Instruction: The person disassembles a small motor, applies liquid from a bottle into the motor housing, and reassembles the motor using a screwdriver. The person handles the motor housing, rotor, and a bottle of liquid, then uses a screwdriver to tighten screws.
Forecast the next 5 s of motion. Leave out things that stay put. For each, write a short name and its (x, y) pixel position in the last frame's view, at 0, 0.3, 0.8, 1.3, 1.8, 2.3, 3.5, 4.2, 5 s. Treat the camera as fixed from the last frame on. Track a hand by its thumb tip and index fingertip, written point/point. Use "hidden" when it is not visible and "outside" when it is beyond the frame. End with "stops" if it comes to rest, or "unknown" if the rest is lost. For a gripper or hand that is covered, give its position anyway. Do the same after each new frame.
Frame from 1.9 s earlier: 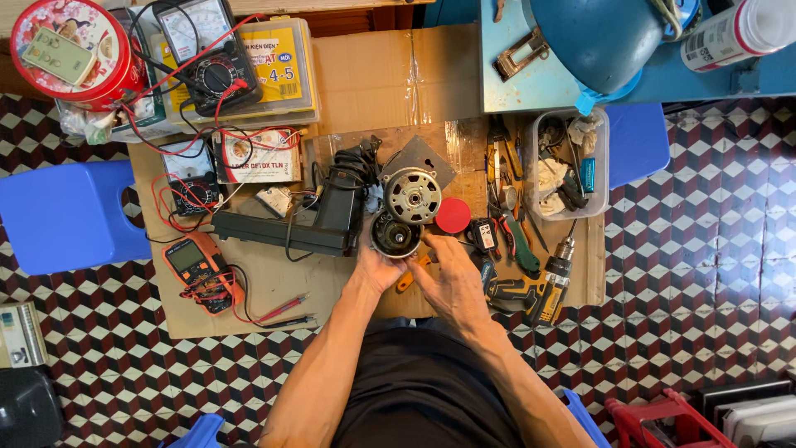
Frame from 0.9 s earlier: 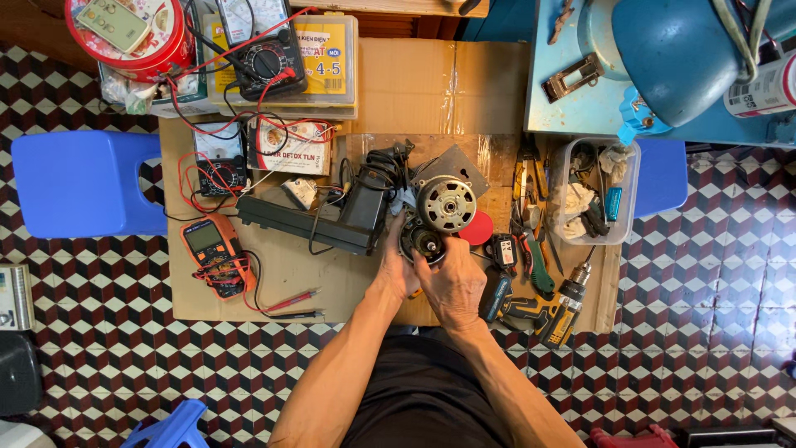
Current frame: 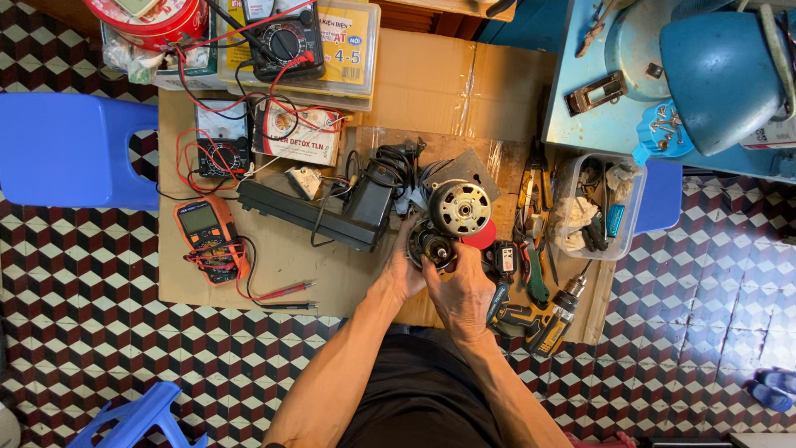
motor rotor with steel shaft: (439, 250) (442, 249) (443, 249) (442, 253) (440, 256) (443, 255) (451, 257) (504, 282) (512, 219)
right hand: (426, 258)/(452, 243) (429, 258)/(456, 242) (429, 257)/(459, 241) (429, 260)/(457, 245) (428, 264)/(454, 245) (430, 266)/(457, 239) (434, 263)/(462, 246) (505, 301)/(537, 264) (489, 234)/(519, 198)

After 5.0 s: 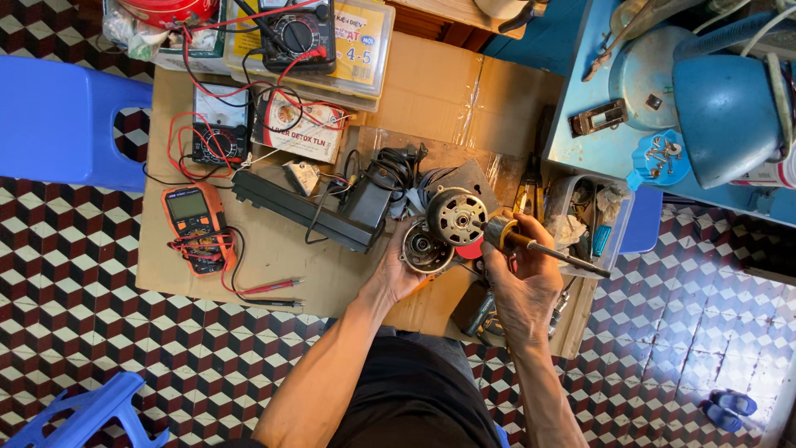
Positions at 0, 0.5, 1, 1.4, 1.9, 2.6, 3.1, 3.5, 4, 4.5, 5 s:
round metal motor housing: (427, 246) (427, 245) (429, 245) (430, 244) (430, 244) (431, 242) (430, 247) (424, 256) (418, 258) stops
motor rotor with steel shaft: (510, 235) (492, 238) (481, 232) (477, 234) (480, 230) (478, 226) (484, 229) (472, 238) (465, 239) stops
left hand: (413, 213)/(438, 219) (412, 213)/(439, 221) (416, 213)/(438, 219) (416, 212)/(442, 221) (415, 211)/(443, 221) (416, 211)/(445, 221) (414, 214)/(439, 222) (409, 223)/(434, 231) (404, 229)/(426, 233) stops
right hand: (486, 248)/(518, 216) (469, 247)/(497, 218) (463, 240)/(490, 212) (459, 243)/(487, 214) (461, 239)/(485, 211) (462, 239)/(487, 207) (463, 241)/(489, 211) (457, 251)/(486, 220) (450, 255)/(476, 224) stops

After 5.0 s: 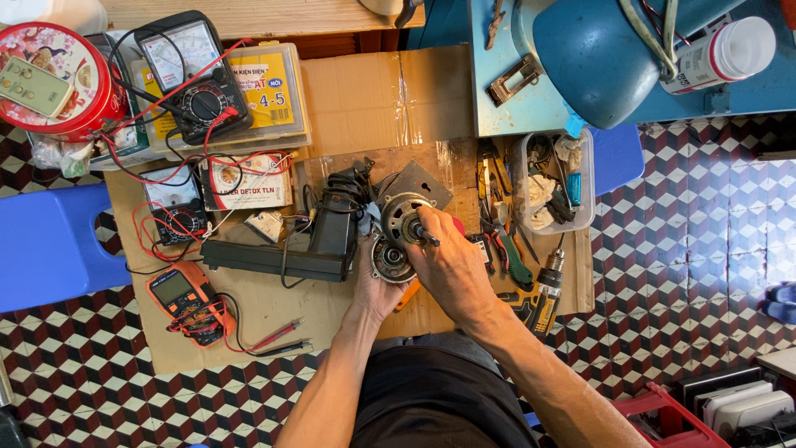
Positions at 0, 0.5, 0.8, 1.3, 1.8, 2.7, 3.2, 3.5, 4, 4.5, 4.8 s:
round metal motor housing: (393, 258) (394, 255) (394, 255) (394, 252) (396, 252) (399, 250) (397, 247) stops
motor rotor with steel shaft: (417, 230) (417, 229) (417, 229) (417, 224) (417, 221) (473, 302) (448, 213) (442, 210) (435, 209) (422, 210) (424, 213)
left hand: (374, 231)/(397, 232) (370, 231)/(396, 228) (372, 232)/(397, 229) (372, 228)/(401, 226) (370, 225)/(403, 223) (373, 224)/(406, 222) stops
right hand: (409, 246)/(419, 208) (406, 244)/(421, 206) (406, 245)/(422, 206) (405, 238)/(423, 202) (404, 236)/(425, 201) (479, 332)/(482, 288) (430, 231)/(444, 192) (426, 230)/(443, 192) (418, 228)/(430, 188) (412, 227)/(424, 187) (411, 230)/(422, 191)

